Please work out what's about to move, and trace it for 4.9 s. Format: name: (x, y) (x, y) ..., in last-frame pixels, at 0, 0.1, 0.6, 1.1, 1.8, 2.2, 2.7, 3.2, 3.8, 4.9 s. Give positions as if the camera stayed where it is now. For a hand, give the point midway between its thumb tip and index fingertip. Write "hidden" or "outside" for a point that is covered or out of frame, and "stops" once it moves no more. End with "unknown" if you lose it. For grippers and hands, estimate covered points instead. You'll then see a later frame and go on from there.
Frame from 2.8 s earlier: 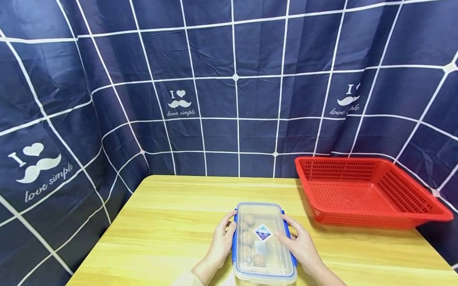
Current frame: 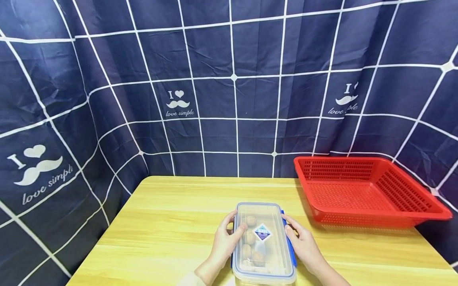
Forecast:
right hand: (291, 221) (292, 221) (292, 221) (291, 221) (297, 225) (300, 226) (298, 228) (294, 230) (291, 231) (292, 227)

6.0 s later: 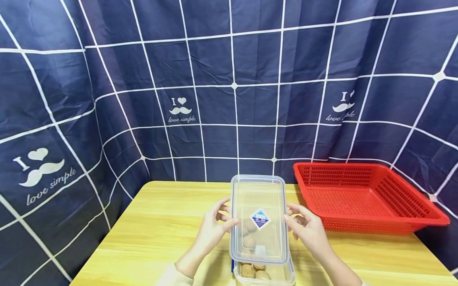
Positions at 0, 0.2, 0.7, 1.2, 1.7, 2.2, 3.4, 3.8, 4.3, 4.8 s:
clear plastic lid with blue trim: (259, 219) (259, 214) (260, 209) (263, 207) (265, 218) (265, 226) (255, 223) (242, 224) (221, 226) (207, 232)
left hand: (241, 210) (240, 207) (240, 207) (241, 211) (241, 219) (243, 226) (233, 210) (223, 210) (204, 215) (190, 220)
right hand: (292, 212) (293, 208) (295, 209) (296, 211) (299, 213) (294, 216) (288, 216) (276, 218) (255, 220) (237, 229)

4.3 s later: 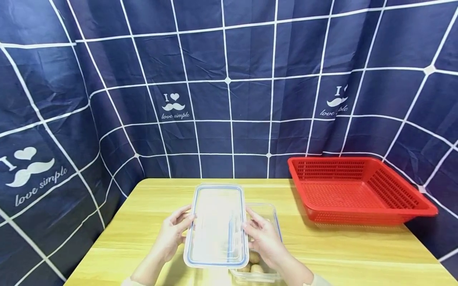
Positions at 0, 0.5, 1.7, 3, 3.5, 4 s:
clear plastic lid with blue trim: (218, 223) (203, 230) (183, 245) stops
left hand: (200, 212) (186, 218) (170, 236) (166, 230) (178, 215) (195, 211)
right hand: (250, 216) (233, 225) (208, 240) (215, 227) (228, 216) (245, 212)

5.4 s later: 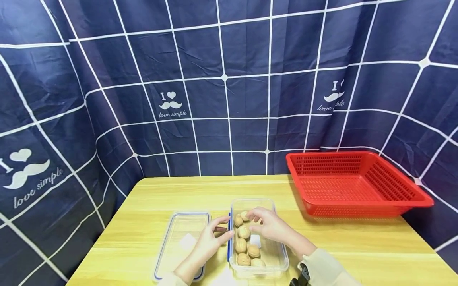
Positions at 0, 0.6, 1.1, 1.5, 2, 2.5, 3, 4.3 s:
light brown walnut: (243, 232) (243, 232) (241, 232) (242, 234) (243, 229) (247, 221) (258, 215) (314, 185)
right hand: (254, 226) (250, 232) (247, 234) (247, 238) (248, 233) (252, 226) (263, 218) (320, 186)

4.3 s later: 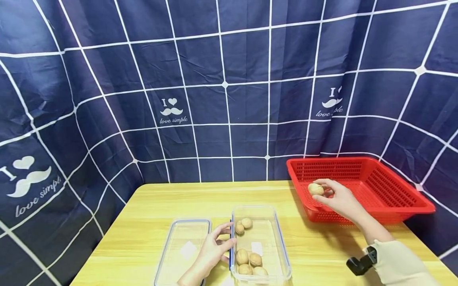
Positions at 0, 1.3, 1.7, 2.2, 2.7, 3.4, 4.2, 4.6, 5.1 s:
light brown walnut: (316, 189) (332, 192) (318, 198) stops
right hand: (321, 191) (339, 195) (339, 193) (336, 189) (327, 189) (307, 197) (279, 220) (270, 231) (262, 245)

